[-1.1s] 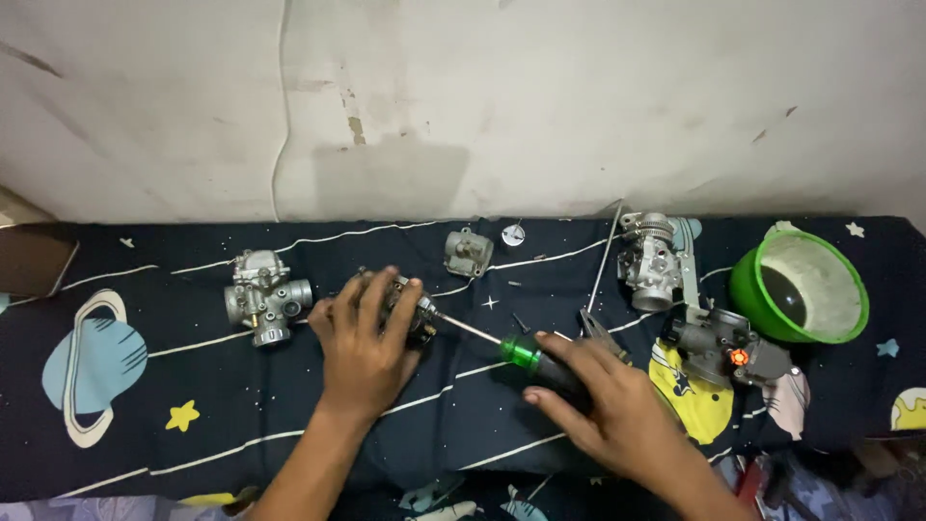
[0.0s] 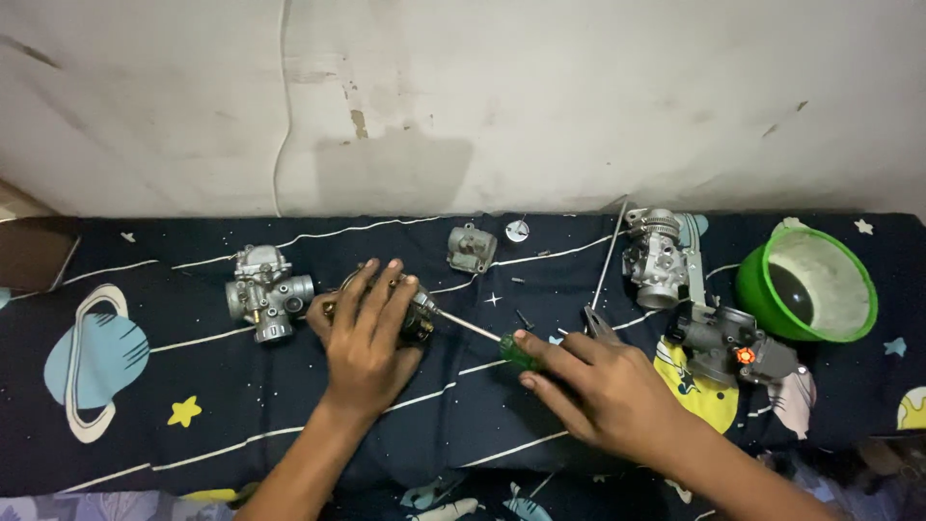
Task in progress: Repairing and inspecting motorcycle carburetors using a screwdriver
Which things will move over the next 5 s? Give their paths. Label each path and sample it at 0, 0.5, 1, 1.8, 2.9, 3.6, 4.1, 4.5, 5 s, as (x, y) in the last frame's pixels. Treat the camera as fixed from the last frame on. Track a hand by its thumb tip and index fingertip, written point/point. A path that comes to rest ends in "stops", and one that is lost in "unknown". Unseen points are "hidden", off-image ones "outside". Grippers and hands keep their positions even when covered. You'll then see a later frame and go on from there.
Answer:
green and black handled screwdriver: (512, 349) (514, 346) (517, 346) (521, 345) (534, 357) (527, 357) (590, 359) (664, 369) (672, 376)
open carburetor with black floats: (385, 307) (389, 309) (390, 309) (392, 307) (411, 304) (404, 306) stops
left hand: (404, 335)/(413, 281) (406, 332)/(423, 282) (411, 333)/(424, 284) (418, 320)/(427, 281) (455, 320)/(406, 259) (455, 319)/(381, 263) (564, 352)/(554, 322) (637, 355)/(631, 324) (656, 399)/(649, 338)
right hand: (529, 385)/(515, 337) (529, 382)/(518, 337) (531, 370)/(519, 339) (535, 378)/(525, 333) (549, 394)/(542, 344) (539, 392)/(537, 348) (604, 399)/(606, 356) (677, 406)/(686, 367) (685, 408)/(696, 376)

